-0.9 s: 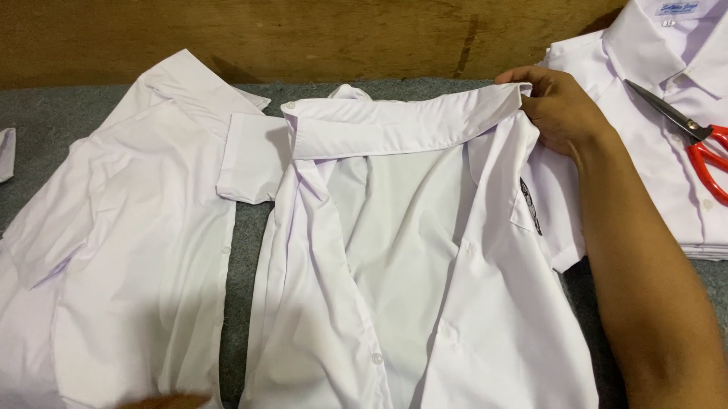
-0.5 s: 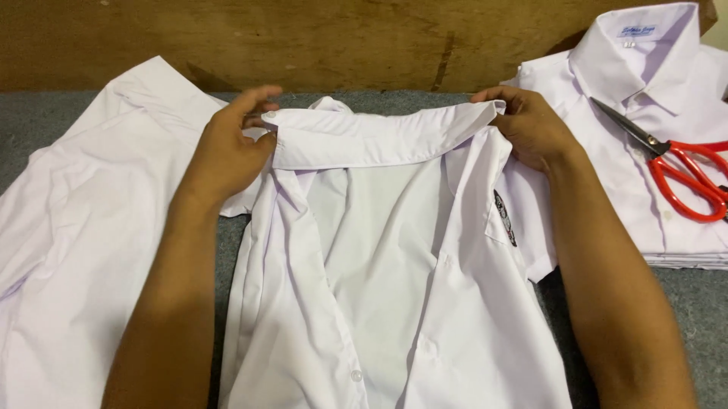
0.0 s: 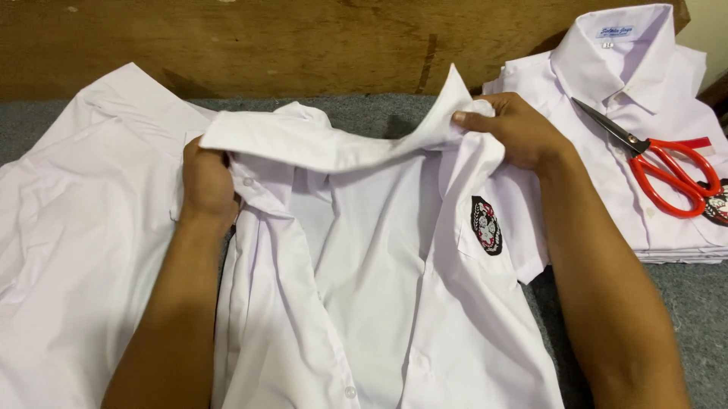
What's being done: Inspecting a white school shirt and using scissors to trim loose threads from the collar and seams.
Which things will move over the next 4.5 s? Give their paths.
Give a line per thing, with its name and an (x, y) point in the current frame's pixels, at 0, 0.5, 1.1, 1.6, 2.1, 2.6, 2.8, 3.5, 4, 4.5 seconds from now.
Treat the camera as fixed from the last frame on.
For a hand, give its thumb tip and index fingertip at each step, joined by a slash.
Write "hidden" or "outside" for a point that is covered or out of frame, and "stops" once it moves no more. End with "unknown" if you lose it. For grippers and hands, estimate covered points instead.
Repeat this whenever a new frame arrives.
left hand: (230, 134)/(251, 138) (220, 120)/(205, 164) (288, 146)/(276, 118) (320, 161)/(321, 133) (335, 165)/(317, 154) (318, 162)/(310, 152) (317, 164)/(309, 152) (329, 162)/(328, 148) (328, 166)/(333, 162) (327, 167)/(331, 169)
right hand: (455, 126)/(457, 125) (482, 79)/(485, 96) (414, 116)/(391, 106) (343, 168)/(329, 130) (330, 165)/(337, 164) (341, 159)/(343, 156) (339, 161)/(342, 165) (335, 176)/(323, 181) (336, 175)/(330, 183) (340, 182)/(334, 191)

